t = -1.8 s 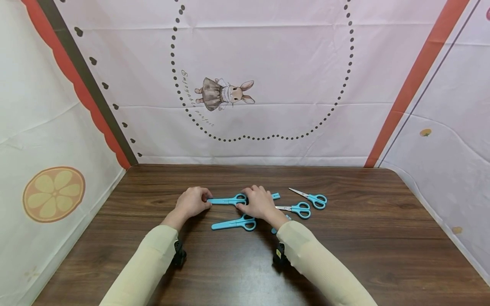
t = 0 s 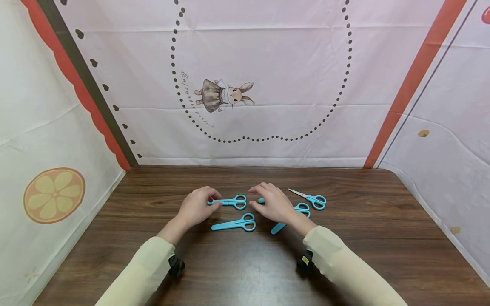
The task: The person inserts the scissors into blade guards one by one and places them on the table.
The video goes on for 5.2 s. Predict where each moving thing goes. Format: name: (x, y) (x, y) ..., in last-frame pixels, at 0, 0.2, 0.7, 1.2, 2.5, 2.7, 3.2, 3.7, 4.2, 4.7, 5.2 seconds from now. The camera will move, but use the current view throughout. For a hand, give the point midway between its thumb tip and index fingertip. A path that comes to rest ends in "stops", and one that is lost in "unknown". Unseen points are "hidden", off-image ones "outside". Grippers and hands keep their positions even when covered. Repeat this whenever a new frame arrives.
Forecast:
left hand: (218, 202) (221, 204) (229, 209) (239, 213) (264, 220) (267, 222) (273, 227) (276, 230) stops
right hand: (246, 198) (249, 198) (261, 196) (274, 196) (289, 203) (291, 204) (295, 206) stops

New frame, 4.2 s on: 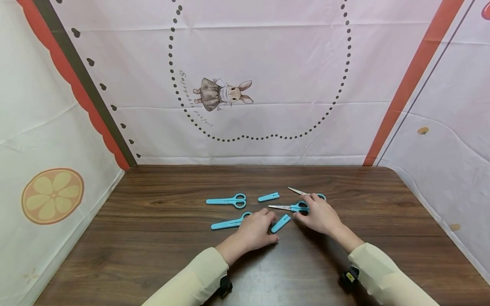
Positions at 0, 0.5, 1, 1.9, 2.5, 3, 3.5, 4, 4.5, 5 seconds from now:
blue blade guard: (281, 224) (281, 224) (281, 223) (282, 222) (281, 222) (282, 225) (282, 224) (281, 224) (278, 223) (271, 222)
left hand: (276, 230) (276, 230) (276, 229) (275, 230) (274, 229) (273, 229) (270, 230) (271, 228) (269, 225) (263, 224)

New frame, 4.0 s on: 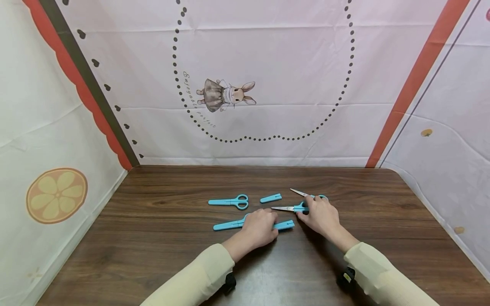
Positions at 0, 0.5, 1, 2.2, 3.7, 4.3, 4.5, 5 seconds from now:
blue-handled scissors: (295, 208) (295, 208) (295, 208) (292, 206) (287, 211) stops
blue blade guard: (283, 225) (280, 224) (274, 223) (257, 214) stops
left hand: (273, 229) (271, 226) (265, 225) (249, 216) stops
right hand: (300, 208) (300, 207) (299, 208) (298, 207) (293, 211) stops

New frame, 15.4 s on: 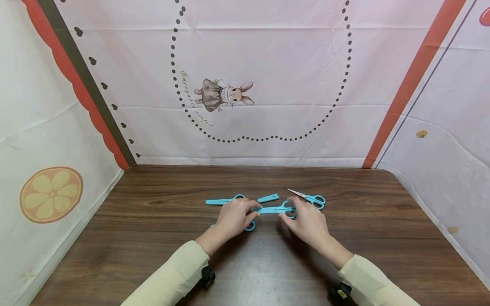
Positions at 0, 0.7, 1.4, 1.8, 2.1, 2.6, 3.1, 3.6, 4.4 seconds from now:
blue-handled scissors: (277, 210) (283, 212) (289, 215) (290, 215) (290, 217) (292, 219) stops
blue blade guard: (266, 210) (272, 212) (277, 215) (278, 216) (279, 217) (280, 220) stops
left hand: (258, 212) (262, 214) (268, 217) (268, 218) (269, 219) (270, 221) stops
right hand: (281, 208) (288, 212) (294, 216) (295, 215) (296, 217) (298, 219) (298, 219) stops

